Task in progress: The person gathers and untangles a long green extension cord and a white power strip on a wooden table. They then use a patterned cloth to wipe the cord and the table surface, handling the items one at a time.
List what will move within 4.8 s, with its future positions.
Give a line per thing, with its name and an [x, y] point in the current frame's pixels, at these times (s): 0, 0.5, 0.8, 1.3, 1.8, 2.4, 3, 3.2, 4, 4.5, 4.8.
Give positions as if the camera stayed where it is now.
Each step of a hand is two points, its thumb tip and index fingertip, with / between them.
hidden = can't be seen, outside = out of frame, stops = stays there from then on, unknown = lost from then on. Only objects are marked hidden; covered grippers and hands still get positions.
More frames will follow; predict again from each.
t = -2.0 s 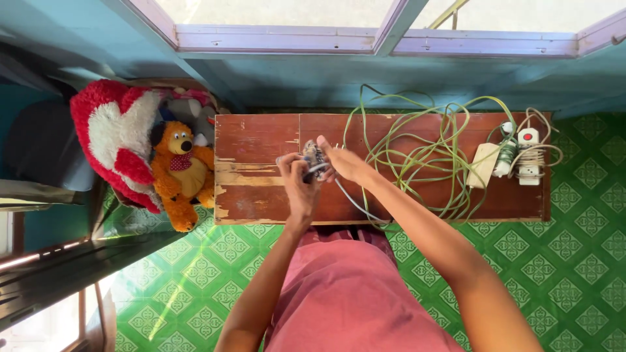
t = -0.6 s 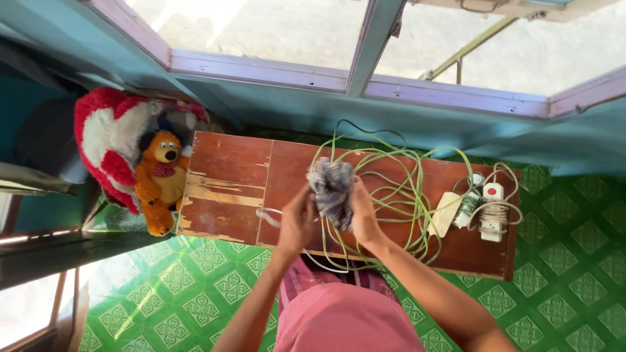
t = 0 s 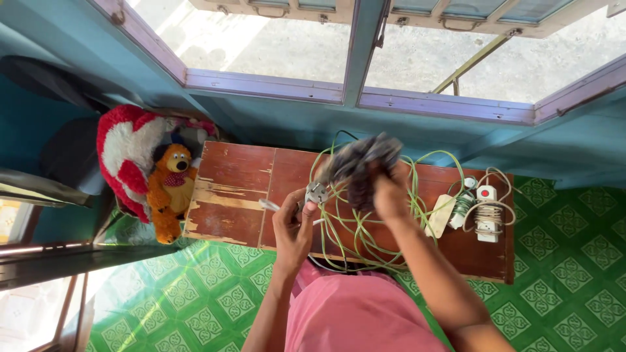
dark patterned cloth: [362, 166] [311, 205] [307, 192] [267, 165] [214, 159] [250, 163] [219, 166] [216, 165] [256, 199] [263, 202] [272, 209]
long green extension cord with grey plug end: [372, 215] [357, 227] [359, 228] [341, 225] [313, 215] [327, 218] [327, 211] [333, 210] [336, 225] [336, 219] [342, 214]
left hand: [314, 201]/[315, 190] [299, 214]/[296, 202] [269, 205]/[270, 195] [233, 191]/[239, 184] [207, 178]/[203, 163] [153, 203]/[174, 172] [215, 166]/[219, 144] [213, 159]/[217, 142] [261, 182]/[258, 171] [257, 183]/[272, 175] [273, 182]/[278, 167]
right hand: [367, 163]/[361, 162] [314, 208]/[310, 196] [315, 168]/[303, 171] [287, 151]/[276, 141] [217, 170]/[234, 151] [238, 171]/[249, 154] [225, 191]/[243, 164] [252, 202]/[251, 196] [261, 176]/[262, 162] [306, 146]/[309, 136] [343, 132]/[342, 122]

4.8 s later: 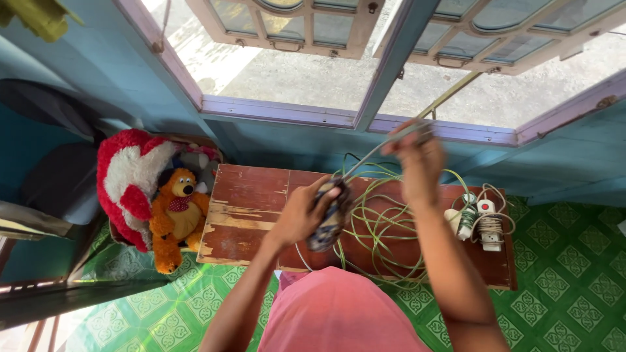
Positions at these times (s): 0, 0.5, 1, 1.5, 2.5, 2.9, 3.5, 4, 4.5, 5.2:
dark patterned cloth: [330, 215] [321, 209] [304, 219] [281, 224] [245, 173] [284, 182] [257, 185] [189, 182] [233, 192] [240, 194]
long green extension cord with grey plug end: [383, 220] [377, 225] [371, 222] [374, 224] [366, 224] [360, 221] [335, 213] [311, 203] [320, 205] [319, 211]
left hand: [335, 189]/[330, 177] [328, 191]/[326, 179] [314, 196]/[310, 188] [292, 202]/[292, 201] [253, 191]/[238, 175] [293, 167]/[288, 157] [253, 177]/[262, 176] [193, 164]/[200, 165] [246, 172]/[250, 168] [257, 174]/[256, 162]
right hand: [409, 141]/[400, 133] [356, 162]/[344, 162] [353, 161]/[341, 157] [415, 125]/[398, 126] [319, 195]/[305, 184] [296, 180]/[300, 179] [281, 185]/[284, 185] [307, 165]/[309, 173] [258, 179]/[261, 175] [274, 166]/[277, 163]

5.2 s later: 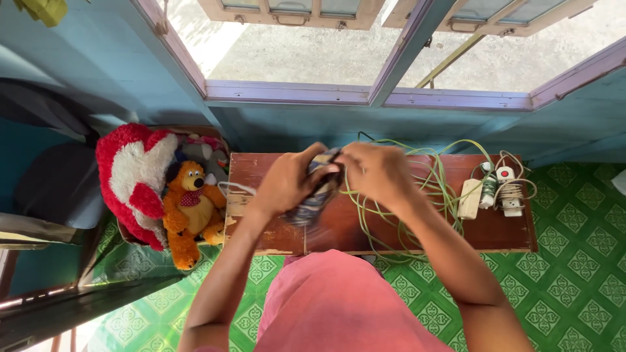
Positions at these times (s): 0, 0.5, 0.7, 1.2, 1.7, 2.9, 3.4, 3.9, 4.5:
dark patterned cloth: [315, 191] [274, 155] [315, 151] [293, 170] [318, 157] [389, 212] [354, 184] [437, 155] [378, 159]
long green extension cord with grey plug end: [403, 200] [391, 202] [399, 198] [392, 203] [412, 195] [471, 200] [479, 205] [483, 209] [462, 204]
left hand: [331, 168]/[327, 155] [271, 157]/[274, 148] [307, 157]/[310, 141] [281, 170]/[292, 152] [318, 168]/[329, 151] [394, 174]/[390, 181] [352, 160]/[347, 163] [439, 164]/[432, 147] [362, 136]/[366, 139]
right hand: [344, 157]/[346, 154] [347, 172]/[353, 174] [325, 167]/[332, 164] [387, 165]/[390, 164] [328, 189]/[333, 188] [409, 207]/[402, 197] [476, 169]/[465, 165] [445, 172]/[446, 162] [436, 167]/[429, 164]

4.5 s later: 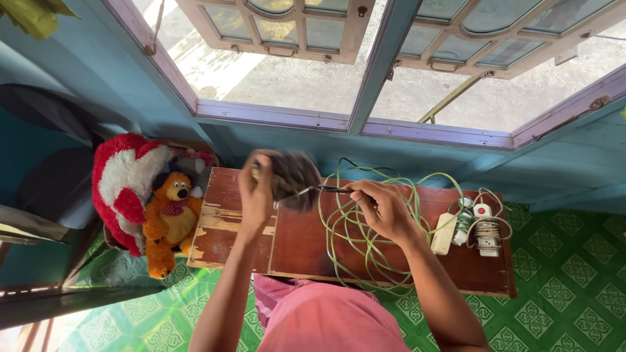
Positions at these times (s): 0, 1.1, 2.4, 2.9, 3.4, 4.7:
dark patterned cloth: [291, 179] [283, 205] [240, 243] [243, 236] [227, 235] [197, 141]
long green extension cord with grey plug end: [368, 230] [364, 223] [353, 215] [361, 202] [352, 199] [351, 218]
left hand: [272, 157]/[285, 160] [270, 196]/[281, 181] [234, 204]/[243, 213] [224, 211]/[231, 221] [216, 204]/[217, 212] [218, 172]/[221, 162]
right hand: [351, 193]/[346, 190] [370, 189]/[368, 191] [278, 198]/[280, 194] [262, 208]/[246, 198] [249, 203]/[249, 204] [306, 191]/[297, 185]

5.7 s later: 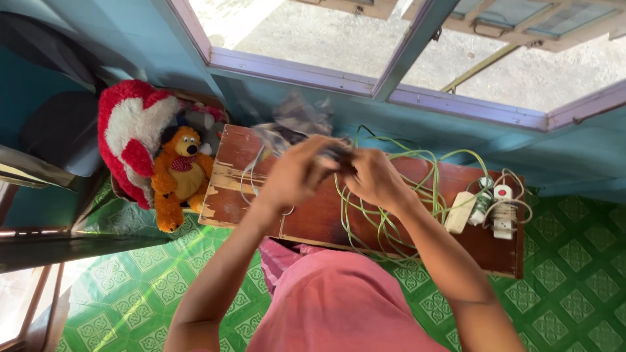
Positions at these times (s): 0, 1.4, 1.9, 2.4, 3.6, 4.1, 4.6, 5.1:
dark patterned cloth: [298, 129] [355, 151] [266, 148] [297, 170] [193, 101] [292, 146] [243, 146] [259, 105]
long green extension cord with grey plug end: [383, 203] [399, 209] [401, 201] [402, 197] [352, 187] [358, 186] [360, 187] [368, 191]
left hand: [324, 156]/[325, 137] [370, 161]/[370, 151] [253, 135]/[260, 136] [336, 163]/[345, 159] [166, 85]/[182, 86] [298, 132]/[303, 140] [242, 128]/[246, 126] [312, 156]/[317, 135]
right hand: [339, 172]/[337, 167] [366, 169]/[375, 169] [417, 173]/[419, 170] [340, 174]/[344, 175] [373, 175]/[379, 166] [302, 144]/[306, 135] [368, 167]/[366, 166] [324, 156]/[331, 152]

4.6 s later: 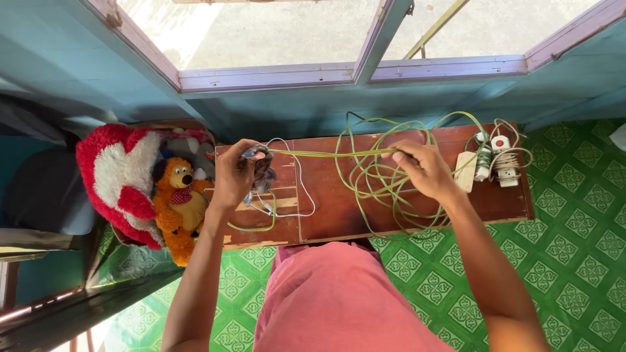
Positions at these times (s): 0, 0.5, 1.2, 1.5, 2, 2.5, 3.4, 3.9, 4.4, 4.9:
dark patterned cloth: [259, 168] [277, 126] [267, 158] [235, 137] [303, 169] [268, 157] [267, 176] [220, 150] [287, 195] [247, 149]
long green extension cord with grey plug end: [387, 178] [406, 183] [396, 183] [382, 181] [398, 181] [381, 180] [388, 175] stops
left hand: [254, 151]/[256, 147] [342, 163]/[343, 140] [253, 142]/[261, 130] [234, 133]/[240, 120] [300, 153]/[303, 151] [257, 146]/[263, 140] [253, 154]/[256, 145] [214, 148]/[216, 140] [308, 180]/[309, 170] [263, 150]/[271, 146]
right hand: [390, 156]/[386, 154] [350, 158]/[355, 152] [424, 154]/[424, 151] [374, 164]/[374, 159] [319, 181]/[319, 165] [401, 145]/[404, 140] [339, 190]/[343, 192] [353, 176]/[350, 170] [333, 175]/[342, 172] [339, 184]/[343, 182]

